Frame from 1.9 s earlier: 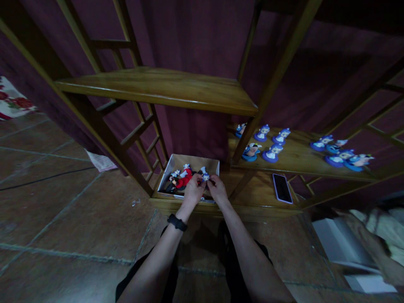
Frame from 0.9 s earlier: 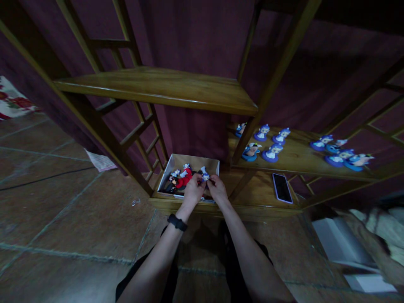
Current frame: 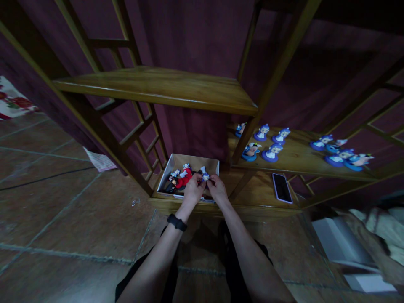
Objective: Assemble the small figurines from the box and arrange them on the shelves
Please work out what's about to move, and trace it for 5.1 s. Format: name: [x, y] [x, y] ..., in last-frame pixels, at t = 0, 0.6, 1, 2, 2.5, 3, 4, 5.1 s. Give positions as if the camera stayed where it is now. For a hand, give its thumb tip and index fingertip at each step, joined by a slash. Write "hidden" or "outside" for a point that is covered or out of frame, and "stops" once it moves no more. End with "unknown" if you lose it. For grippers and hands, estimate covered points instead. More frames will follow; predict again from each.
small white and purple figurine: [205, 177] [205, 176] [205, 175] [209, 176] [212, 176] [214, 175] [212, 175] [206, 175]

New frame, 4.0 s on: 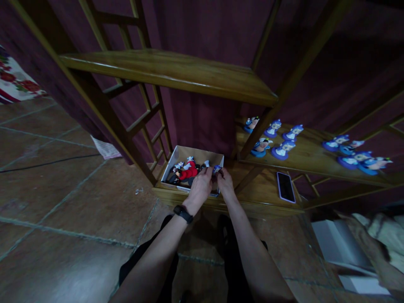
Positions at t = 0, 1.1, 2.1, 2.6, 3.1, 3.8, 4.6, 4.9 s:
small white and purple figurine: [217, 169] [211, 168] [207, 166] [208, 165] [212, 168] [217, 172] [286, 188] [322, 144]
round purple figurine base: hidden [209, 175] [208, 171] [208, 171] [207, 173] [210, 178] [273, 195] [309, 150]
left hand: [209, 180]/[215, 169] [210, 176]/[212, 166] [212, 175]/[212, 168] [214, 173]/[210, 165] [213, 177]/[211, 169] [216, 183]/[214, 174] [218, 190]/[217, 179] [220, 191]/[218, 182]
right hand: [218, 174]/[215, 170] [216, 173]/[214, 170] [216, 172]/[213, 168] [215, 171]/[213, 167] [214, 172]/[213, 168] [215, 175]/[216, 169] [281, 196]/[280, 178] [314, 148]/[317, 137]

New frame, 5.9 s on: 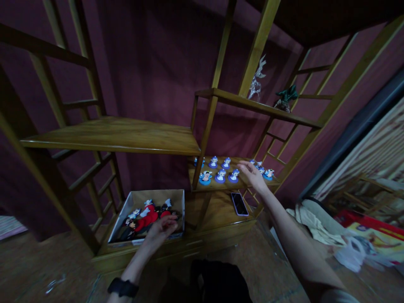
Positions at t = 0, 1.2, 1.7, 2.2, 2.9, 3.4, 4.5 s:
left hand: [177, 225]/[178, 218] [177, 223]/[177, 218] [170, 221]/[170, 216] [169, 221]/[169, 216] [146, 209]/[146, 207] [113, 215]/[109, 210] [120, 211]/[117, 207]
right hand: [240, 167]/[239, 162] [226, 169]/[224, 162] [240, 173]/[238, 165] [231, 182]/[231, 170] [245, 187]/[247, 177] [168, 210]/[163, 210] [162, 208]/[165, 205]

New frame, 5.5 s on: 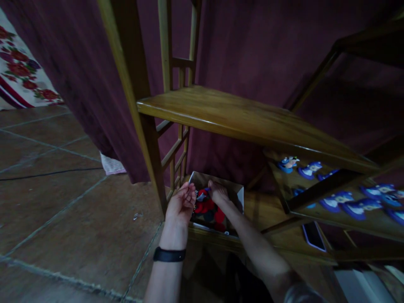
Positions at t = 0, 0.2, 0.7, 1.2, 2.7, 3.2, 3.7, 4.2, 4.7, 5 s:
round purple figurine base: [207, 190] [214, 194] [217, 198] [225, 200] [226, 202] [226, 207] [230, 207] stops
left hand: [189, 190]/[188, 185] [200, 191]/[199, 187] [218, 200]/[214, 194] [226, 199]/[223, 197] unknown
right hand: [211, 190]/[209, 187] [218, 191]/[218, 189] [236, 197]/[232, 196] [233, 202]/[232, 195] [231, 204]/[228, 198] [233, 208]/[227, 201] [234, 206]/[231, 192] [232, 205]/[229, 201] [234, 208]/[232, 206] [232, 206]/[229, 204]

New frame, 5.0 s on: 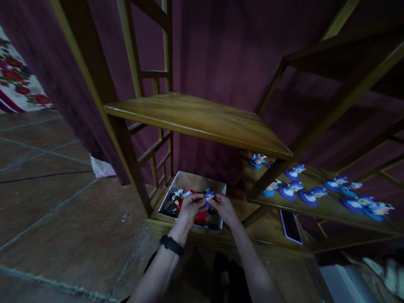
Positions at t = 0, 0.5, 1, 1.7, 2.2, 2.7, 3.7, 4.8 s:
round purple figurine base: [208, 204] [204, 201] [207, 201] [204, 193] [206, 199] [208, 200] [209, 201] [206, 196]
left hand: [208, 200]/[204, 197] [201, 196]/[200, 195] [203, 198]/[202, 195] [203, 197]/[201, 189] [204, 194]/[202, 191] [204, 197]/[203, 194] [205, 198]/[205, 195] [203, 195]/[202, 193]
right hand: [208, 201]/[208, 200] [210, 197]/[208, 197] [213, 196]/[212, 199] [208, 200]/[208, 193] [210, 195]/[209, 192] [212, 194]/[211, 195] stops

